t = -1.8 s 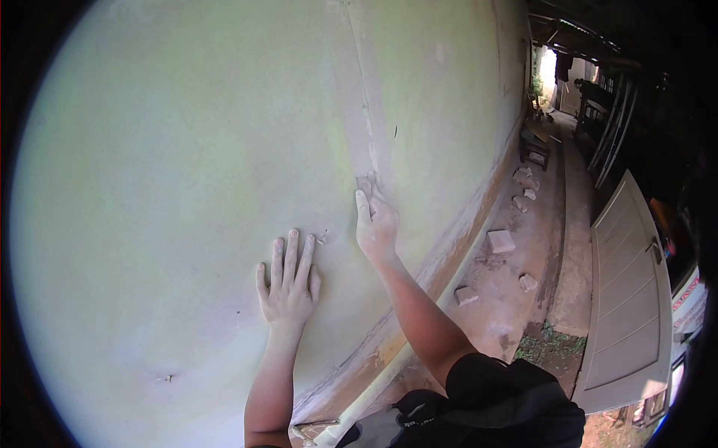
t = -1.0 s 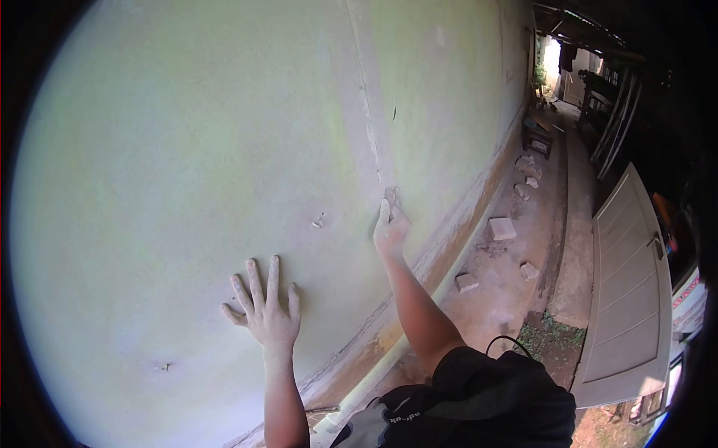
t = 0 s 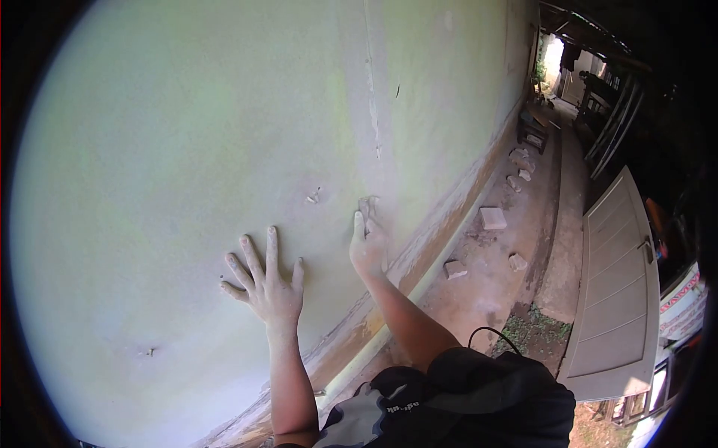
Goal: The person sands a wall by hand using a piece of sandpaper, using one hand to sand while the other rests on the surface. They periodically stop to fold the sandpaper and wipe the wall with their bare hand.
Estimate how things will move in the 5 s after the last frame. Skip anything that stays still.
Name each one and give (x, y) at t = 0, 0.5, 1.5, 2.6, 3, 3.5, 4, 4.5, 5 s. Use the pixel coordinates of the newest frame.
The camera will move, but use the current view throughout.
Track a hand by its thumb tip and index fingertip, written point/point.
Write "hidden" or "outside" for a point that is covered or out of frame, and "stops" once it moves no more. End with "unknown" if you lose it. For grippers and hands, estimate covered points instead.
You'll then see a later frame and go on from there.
folded gray sandpaper: (368, 207) (350, 220) (266, 279) (269, 263) (240, 226) (237, 278) (219, 306) (203, 323) (225, 325)
left hand: (297, 262)/(270, 230) (290, 270)/(249, 241) (232, 318)/(188, 301) (241, 345)/(197, 303) (235, 342)/(197, 304) (208, 365)/(175, 330) (160, 358)/(141, 350) (179, 359)/(170, 351) (176, 358)/(177, 356)
right hand: (357, 216)/(361, 203) (345, 224)/(346, 212) (253, 298)/(253, 279) (251, 281)/(250, 262) (225, 249)/(223, 225) (227, 295)/(228, 276) (222, 317)/(220, 298) (205, 338)/(199, 321) (225, 339)/(221, 323)

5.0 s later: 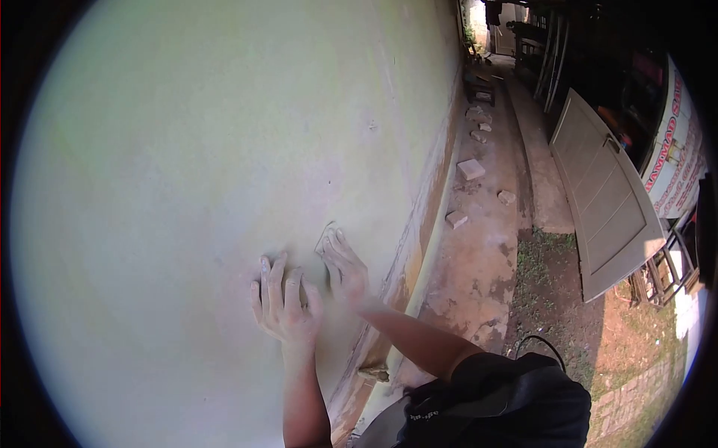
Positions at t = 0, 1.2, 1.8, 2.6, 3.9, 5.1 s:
folded gray sandpaper: (329, 241) (332, 219) (340, 239) (389, 214) (347, 206) (340, 113)
left hand: (297, 276)/(298, 273) (302, 216)/(303, 205) (308, 233)/(315, 218) (315, 241)/(315, 230) (316, 244)/(318, 232) (121, 149)/(128, 80)
right hand: (331, 257)/(325, 241) (328, 239)/(328, 222) (340, 253)/(339, 237) (385, 217)/(384, 212) (338, 230)/(343, 201) (330, 129)/(335, 101)

